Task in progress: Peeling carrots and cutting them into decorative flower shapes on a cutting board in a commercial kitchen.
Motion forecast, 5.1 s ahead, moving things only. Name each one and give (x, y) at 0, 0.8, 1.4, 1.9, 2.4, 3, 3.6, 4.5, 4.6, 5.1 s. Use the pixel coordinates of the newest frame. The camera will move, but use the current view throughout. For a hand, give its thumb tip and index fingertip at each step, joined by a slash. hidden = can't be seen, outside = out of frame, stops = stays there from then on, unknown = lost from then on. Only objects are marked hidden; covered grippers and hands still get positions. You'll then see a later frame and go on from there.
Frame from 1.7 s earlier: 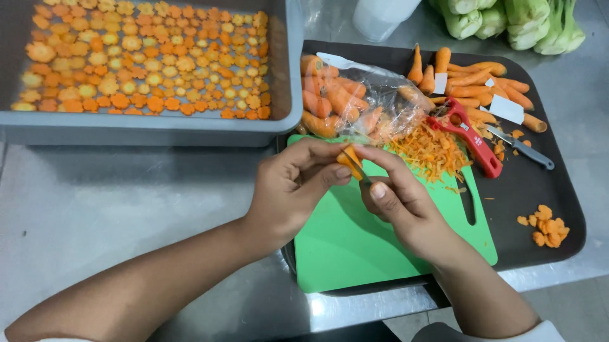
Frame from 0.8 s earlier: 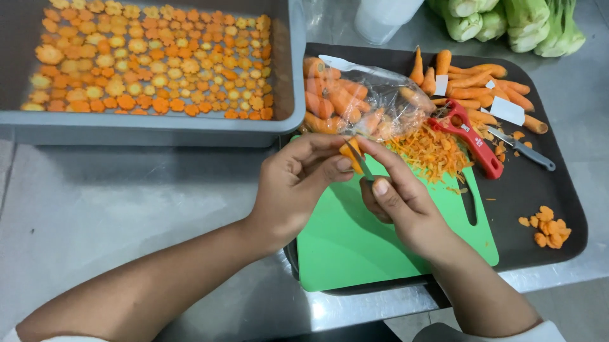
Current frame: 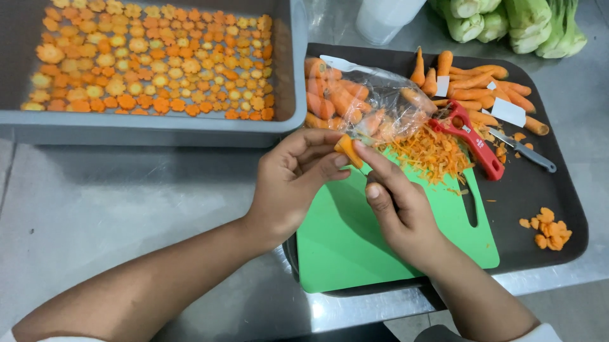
dark-handled paring knife: (369, 178) (375, 181) (364, 172) (374, 178) (360, 168) hidden hidden (374, 180) (374, 182) (362, 170)
right hand: (370, 190)/(361, 148) (372, 193)/(363, 153) (374, 184)/(364, 155) (372, 191)/(362, 149) (371, 180)/(362, 152) (401, 172)/(397, 134) (411, 156)/(424, 105) (381, 188)/(361, 149) (381, 190)/(361, 153) (378, 178)/(361, 154)

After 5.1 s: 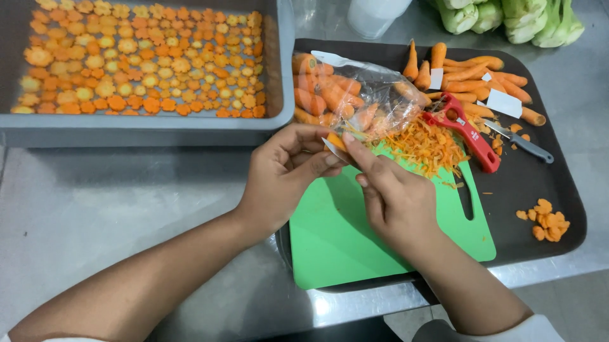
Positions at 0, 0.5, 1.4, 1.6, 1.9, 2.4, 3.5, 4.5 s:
small peeled carrot piece: (337, 143) (344, 150) (341, 151) (334, 145) (344, 152) (347, 162) (351, 169) (340, 152)
dark-handled paring knife: (353, 163) (358, 167) (368, 173) (352, 165) (359, 144) (396, 174) hidden (361, 172)
left hand: (332, 157)/(330, 136) (339, 162)/(337, 138) (332, 163)/(331, 137) (331, 159)/(330, 138) (338, 163)/(337, 140) (340, 172)/(343, 149) (347, 175)/(353, 151) (326, 155)/(332, 135)
right hand: (370, 171)/(351, 146) (385, 171)/(374, 123) (369, 182)/(354, 147) (376, 174)/(351, 151) (387, 164)/(369, 140) (369, 172)/(371, 149) (407, 154)/(383, 134) (363, 173)/(346, 141)

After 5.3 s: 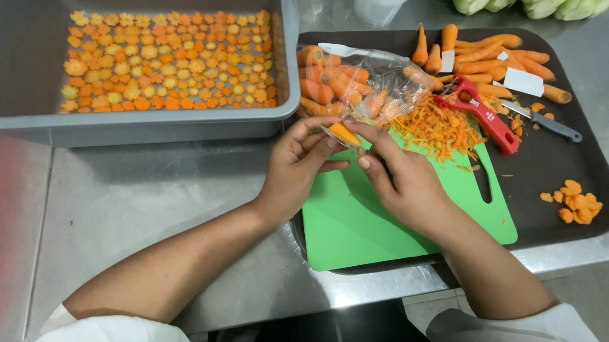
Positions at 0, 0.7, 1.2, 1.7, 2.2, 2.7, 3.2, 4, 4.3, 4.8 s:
left hand: (333, 138)/(336, 119) (334, 144)/(340, 125) (336, 148)/(341, 129) (331, 140)/(337, 122) (333, 142)/(337, 125) (333, 143)/(337, 127) (334, 146)/(338, 129) (337, 148)/(339, 135) (331, 143)/(335, 127) (332, 143)/(333, 130)
right hand: (364, 159)/(350, 127) (362, 162)/(353, 134) (357, 161)/(353, 136) (361, 160)/(351, 130) (366, 160)/(348, 131) (370, 161)/(347, 130) (369, 160)/(348, 132) (363, 157)/(347, 142) (368, 159)/(343, 132) (366, 162)/(346, 131)

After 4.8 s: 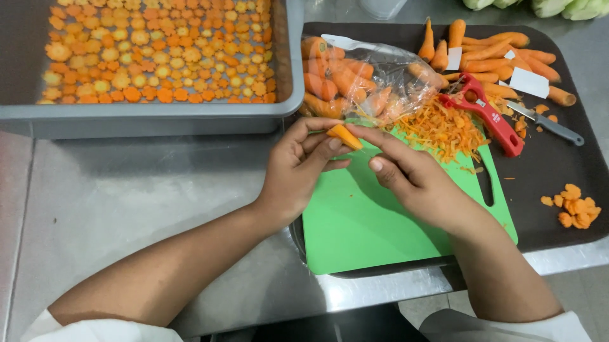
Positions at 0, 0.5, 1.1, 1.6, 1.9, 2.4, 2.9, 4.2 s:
small peeled carrot piece: (344, 137) (340, 131) (342, 133) (336, 129) (334, 126) (335, 126) (344, 136) hidden
dark-handled paring knife: (372, 155) (368, 156) (371, 155) (359, 149) (351, 145) (350, 144) (372, 147) (346, 145)
right hand: (373, 164)/(352, 130) (371, 161)/(352, 131) (367, 164)/(354, 129) (370, 157)/(349, 129) (373, 157)/(348, 128) (376, 154)/(348, 129) stops

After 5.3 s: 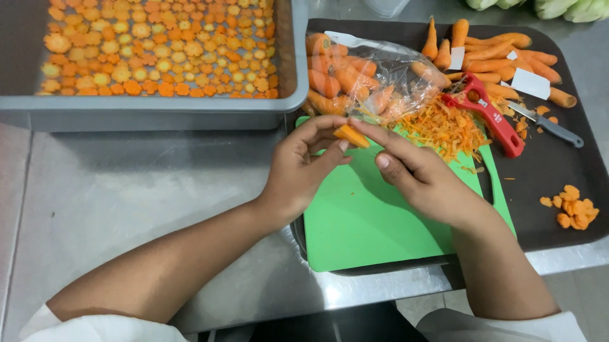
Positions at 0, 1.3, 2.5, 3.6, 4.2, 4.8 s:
dark-handled paring knife: hidden (386, 149) (381, 152) hidden (401, 156) (440, 123)
left hand: (346, 145)/(347, 123) (346, 145)/(347, 125) (346, 144)/(348, 124) (352, 151)/(354, 130) (359, 155)/(353, 138) (353, 151)/(353, 130)
right hand: (376, 161)/(356, 123) (393, 156)/(368, 117) (382, 163)/(360, 124) (389, 159)/(358, 115) (371, 155)/(376, 145) (414, 132)/(415, 122)

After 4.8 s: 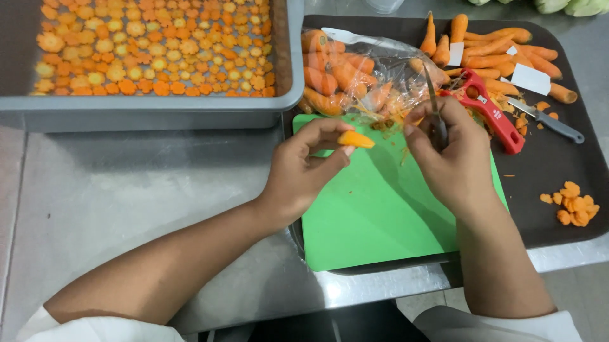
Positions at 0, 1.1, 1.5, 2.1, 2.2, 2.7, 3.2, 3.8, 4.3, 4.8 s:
small peeled carrot piece: (356, 140) (348, 159) (352, 164) (357, 166) (358, 167) (359, 161) (332, 125) (372, 175) hidden hidden
dark-handled paring knife: (438, 120) (435, 120) (409, 132) (425, 149) (419, 155) (377, 173) (395, 141) (409, 156) (434, 161) (411, 192)
left hand: (349, 149)/(349, 128) (360, 169)/(340, 155) (359, 172)/(351, 156) (363, 171)/(358, 162) (363, 172)/(361, 162) (360, 172)/(361, 156) (322, 134)/(340, 111) (364, 175)/(374, 169) (333, 205)/(357, 196) (334, 199)/(352, 202)
right hand: (412, 130)/(413, 119) (409, 126)/(400, 140) (387, 140)/(382, 144) (385, 160)/(378, 155) (393, 166)/(374, 156) (391, 177)/(367, 148) (402, 147)/(403, 115) (407, 167)/(421, 172) (440, 182)/(432, 158) (421, 217)/(418, 180)

